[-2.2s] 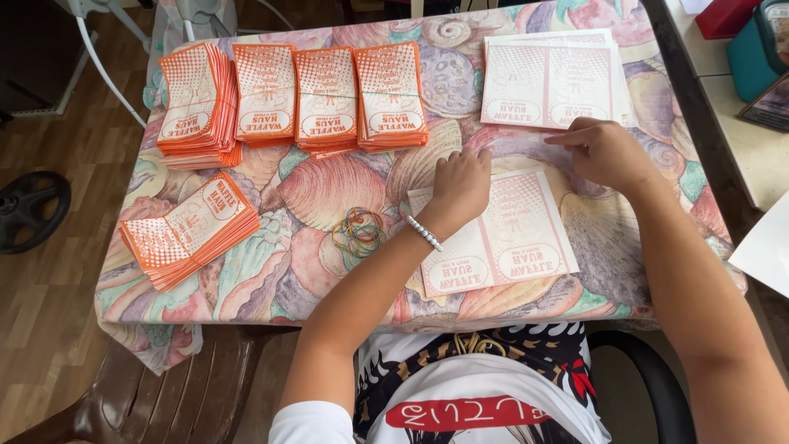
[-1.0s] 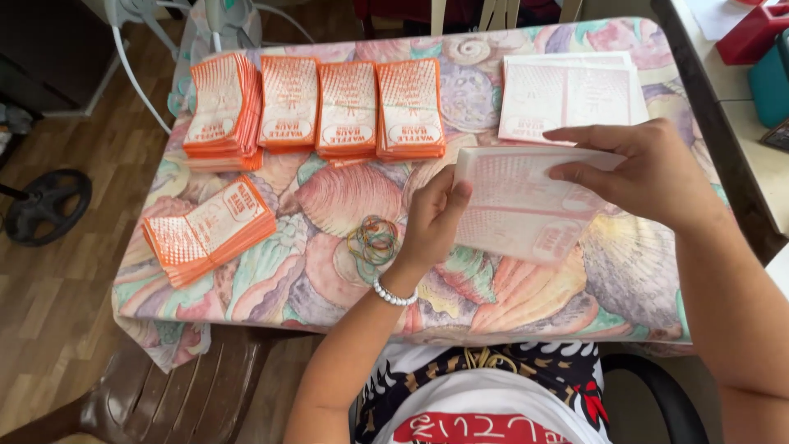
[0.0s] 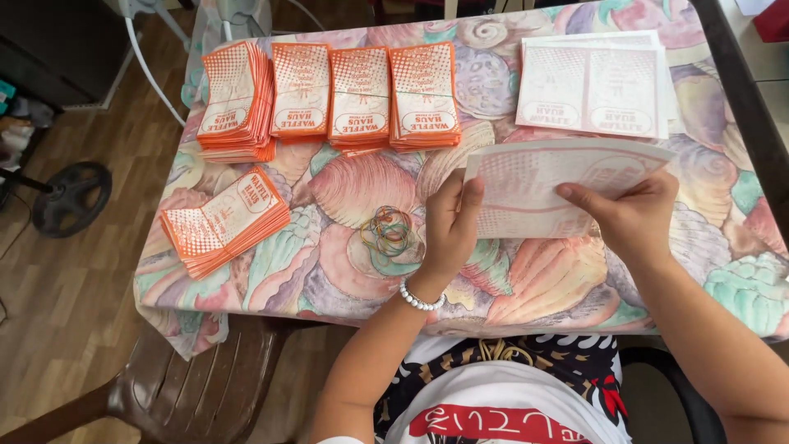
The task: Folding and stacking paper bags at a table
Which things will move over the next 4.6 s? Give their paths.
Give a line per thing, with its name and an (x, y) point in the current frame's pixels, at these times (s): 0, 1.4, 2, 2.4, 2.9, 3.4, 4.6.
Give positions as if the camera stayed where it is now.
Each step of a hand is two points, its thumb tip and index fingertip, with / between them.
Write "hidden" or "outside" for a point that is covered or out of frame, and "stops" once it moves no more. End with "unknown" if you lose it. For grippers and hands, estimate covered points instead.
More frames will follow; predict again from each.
orange and white printed paper bag: (549, 189) (554, 261) (526, 253) stops
left hand: (476, 183)/(477, 203) (483, 221)/(492, 245) (469, 229)/(462, 205) (471, 230)/(459, 202) (472, 229)/(456, 197) (472, 229)/(455, 196) (477, 222)/(463, 195)
right hand: (561, 188)/(581, 174) (481, 183)/(483, 175) (458, 190)/(457, 183) (467, 194)/(466, 187) (482, 202)/(473, 202) (488, 197)/(493, 205) (514, 195)/(515, 200)

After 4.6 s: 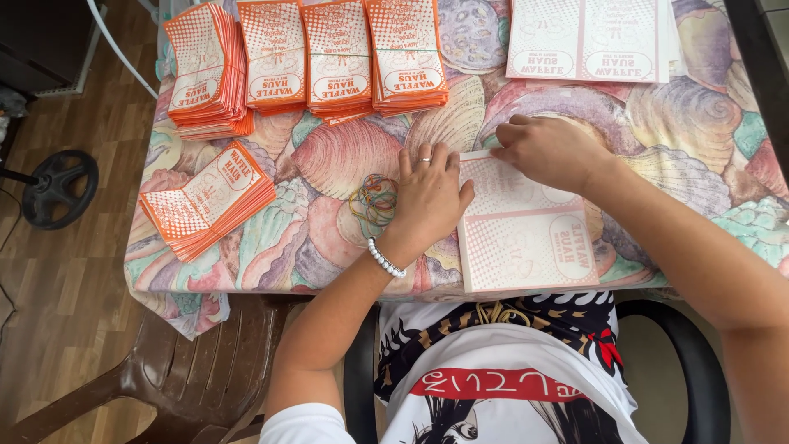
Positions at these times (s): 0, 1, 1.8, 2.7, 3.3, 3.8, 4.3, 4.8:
left hand: (471, 184)/(456, 157) (482, 173)/(486, 147) (482, 181)/(484, 153) (498, 182)/(500, 150) (498, 185)/(504, 150) (502, 185)/(502, 150) (502, 184)/(507, 147) (480, 150)/(492, 142)
right hand: (509, 153)/(510, 158) (539, 140)/(535, 147) (550, 152)/(555, 166) (547, 153)/(550, 164) (544, 154)/(529, 155) (605, 142)/(581, 144) (578, 150)/(545, 143) (583, 149)/(565, 148)

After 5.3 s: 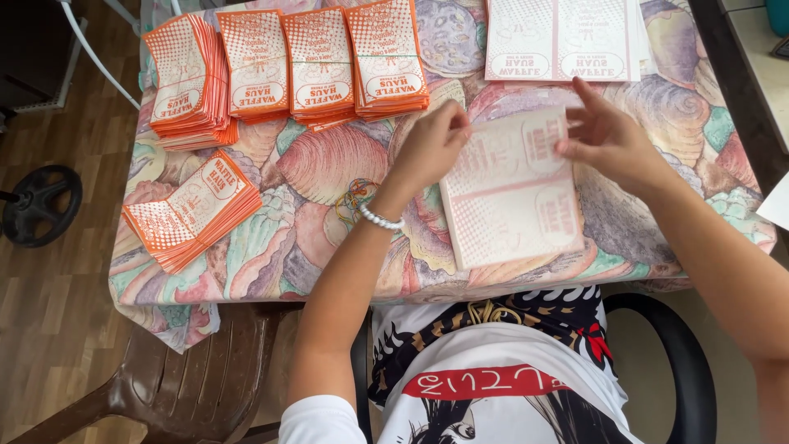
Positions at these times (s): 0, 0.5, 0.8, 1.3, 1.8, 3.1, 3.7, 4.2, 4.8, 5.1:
orange and white printed paper bag: (510, 187) (501, 148) (505, 149) (521, 175) (503, 220) (464, 191) (471, 214) (487, 210) (485, 162) (484, 165)
left hand: (469, 131)/(464, 131) (427, 171)/(416, 143) (438, 175)/(445, 161) (438, 178)/(444, 169) (441, 169)/(454, 156) (431, 171)/(377, 106) (436, 174)/(392, 118) (435, 178)/(433, 172) (417, 191)/(403, 176) (441, 193)/(443, 168)
right hand: (553, 152)/(570, 81) (522, 147)/(528, 108) (528, 150)/(539, 112) (549, 156)/(564, 101) (483, 202)/(458, 123) (501, 195)/(498, 163) (515, 181)/(516, 121) (503, 152)/(507, 87) (451, 196)/(454, 199) (478, 202)/(468, 201)

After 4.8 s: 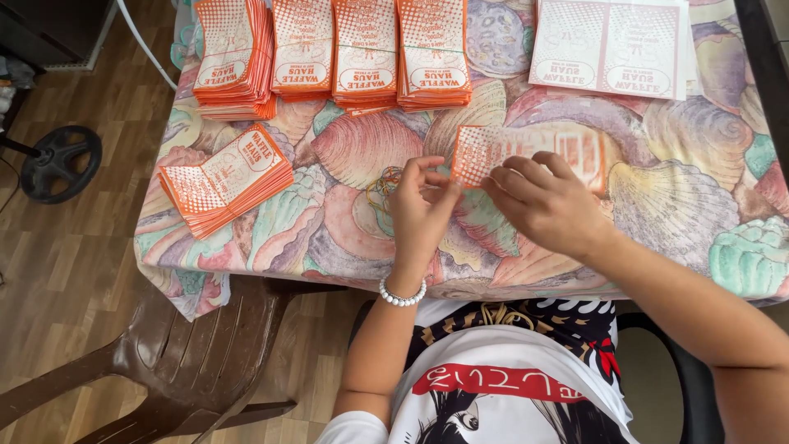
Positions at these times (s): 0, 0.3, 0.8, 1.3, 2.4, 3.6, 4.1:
left hand: (457, 181)/(444, 165) (475, 188)/(479, 164) (476, 191)/(476, 161) (476, 194)/(475, 158) (471, 194)/(474, 152) (476, 195)/(473, 150) (472, 197)/(481, 156)
right hand: (492, 188)/(494, 192) (511, 200)/(501, 198) (516, 197)/(506, 194) (513, 193)/(502, 186) (524, 192)/(511, 197) (552, 141)/(556, 125) (537, 189)/(523, 187)

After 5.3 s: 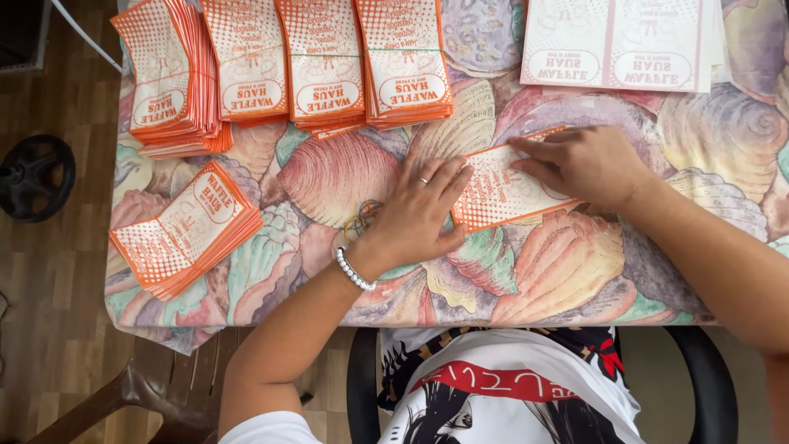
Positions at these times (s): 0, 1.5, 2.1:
orange and white printed paper bag: (515, 180) (522, 179) (441, 169)
left hand: (463, 229)/(472, 170) (448, 157)/(460, 154) (371, 187)/(371, 188)
right hand: (521, 165)/(512, 146) (542, 150)/(553, 132) (525, 83)/(522, 78)

